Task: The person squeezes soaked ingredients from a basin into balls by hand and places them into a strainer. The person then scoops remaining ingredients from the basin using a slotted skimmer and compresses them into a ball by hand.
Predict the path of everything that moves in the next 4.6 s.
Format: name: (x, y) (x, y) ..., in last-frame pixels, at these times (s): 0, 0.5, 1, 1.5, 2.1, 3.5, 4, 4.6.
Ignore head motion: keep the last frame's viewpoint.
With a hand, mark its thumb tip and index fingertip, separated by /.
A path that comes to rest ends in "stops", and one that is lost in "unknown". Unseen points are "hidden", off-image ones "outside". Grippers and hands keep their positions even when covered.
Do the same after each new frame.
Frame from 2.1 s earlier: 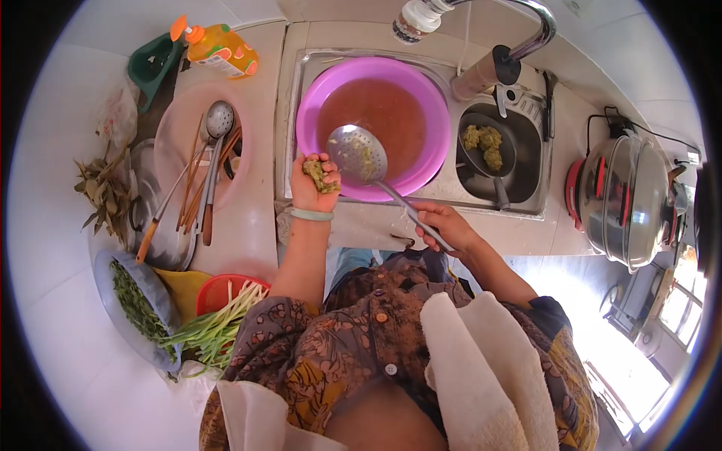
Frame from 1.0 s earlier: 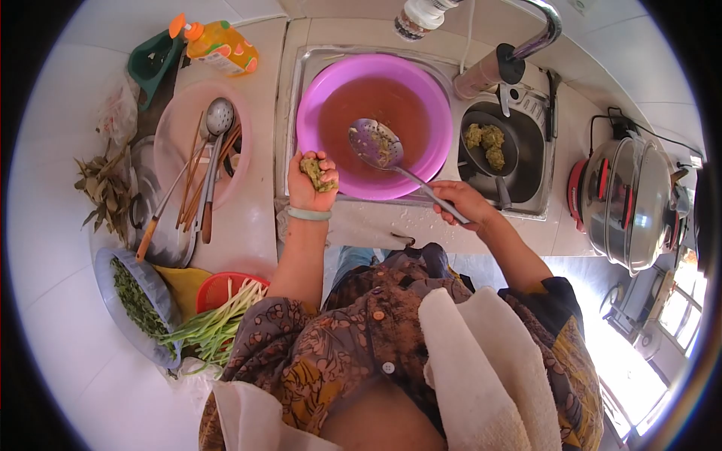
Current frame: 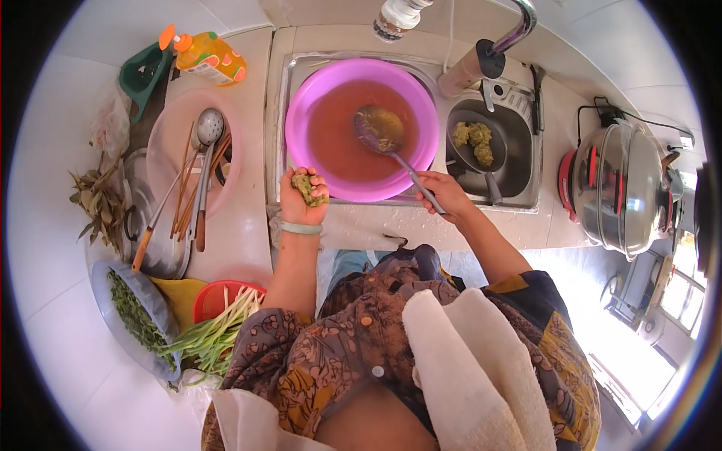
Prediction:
large steel slotted skimmer: (379, 130) (390, 118) (386, 114) (406, 116) (436, 107) (379, 124) (385, 125) (374, 121)
clump of chopped green vegetables: (307, 188) (309, 189) (315, 185) (312, 182) (309, 168) (354, 180) (375, 183) (362, 182)
left hand: (292, 168)/(301, 173) (294, 168)/(302, 173) (300, 165)/(308, 170) (292, 162)/(304, 167) (291, 146)/(307, 138) (358, 151)/(365, 152) (375, 159)/(380, 159) (364, 160)/(367, 160)
right hand: (422, 179)/(414, 175) (425, 178)/(419, 171) (438, 183)/(434, 167) (462, 194)/(457, 176) (483, 214)/(478, 191) (469, 212)/(464, 192) (413, 107)/(407, 97) (385, 133)/(376, 130)

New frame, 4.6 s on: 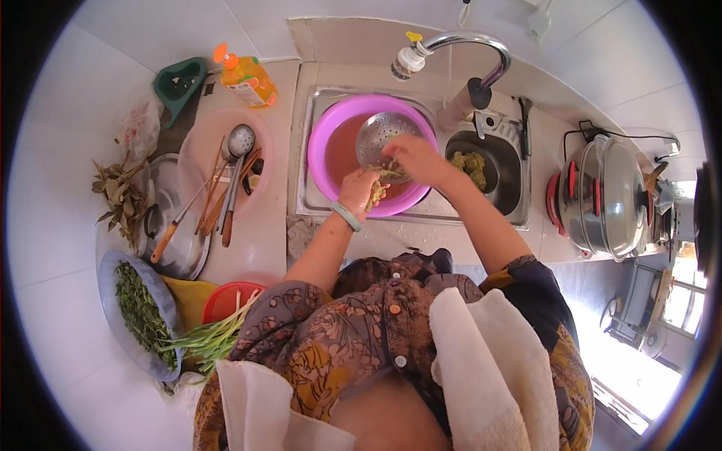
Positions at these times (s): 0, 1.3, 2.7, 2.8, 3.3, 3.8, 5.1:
large steel slotted skimmer: (387, 143) (386, 140) (365, 138) (366, 140) (374, 135) (385, 129) (374, 144)
clump of chopped green vegetables: (376, 193) (378, 190) (375, 175) (377, 173) (384, 180) (375, 178) (363, 174)
left hand: (378, 174)/(380, 175) (379, 170)/(383, 170) (368, 149)/(379, 153) (371, 149)/(383, 154) (390, 152)/(391, 155) (381, 154)/(385, 151) (364, 148)/(371, 148)
right hand: (396, 152)/(388, 150) (397, 140)/(388, 133) (413, 219)/(409, 195) (412, 221)/(409, 195) (410, 224)/(409, 200) (416, 219)/(416, 197) (423, 226)/(422, 200)

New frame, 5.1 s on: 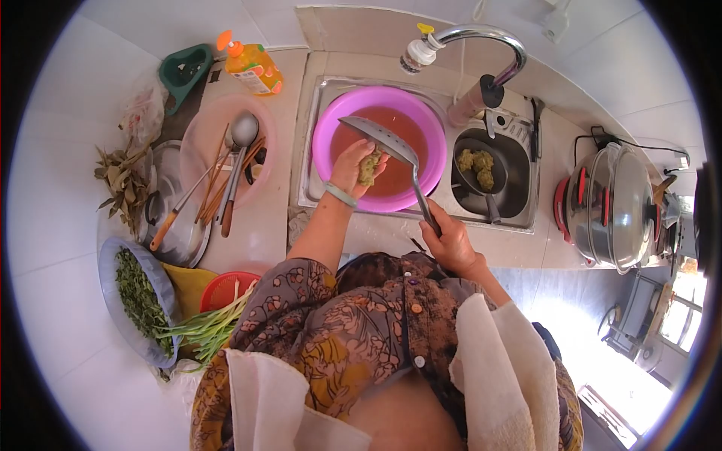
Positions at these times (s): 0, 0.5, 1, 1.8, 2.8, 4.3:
large steel slotted skimmer: (380, 139) (390, 160) (388, 155) (379, 124) stops
clump of chopped green vegetables: (368, 169) (341, 162) (337, 158) (375, 170) (396, 160) hidden
left hand: (370, 142)/(376, 142) (321, 131)/(335, 145) (314, 132)/(332, 141) (353, 140)/(371, 147) (379, 131)/(396, 140) (434, 193)/(424, 144)
right hand: (426, 225)/(427, 199) (422, 210)/(418, 203) (416, 203)/(421, 196) (392, 131)/(372, 137) (425, 146)/(409, 139) (415, 130)/(392, 130)

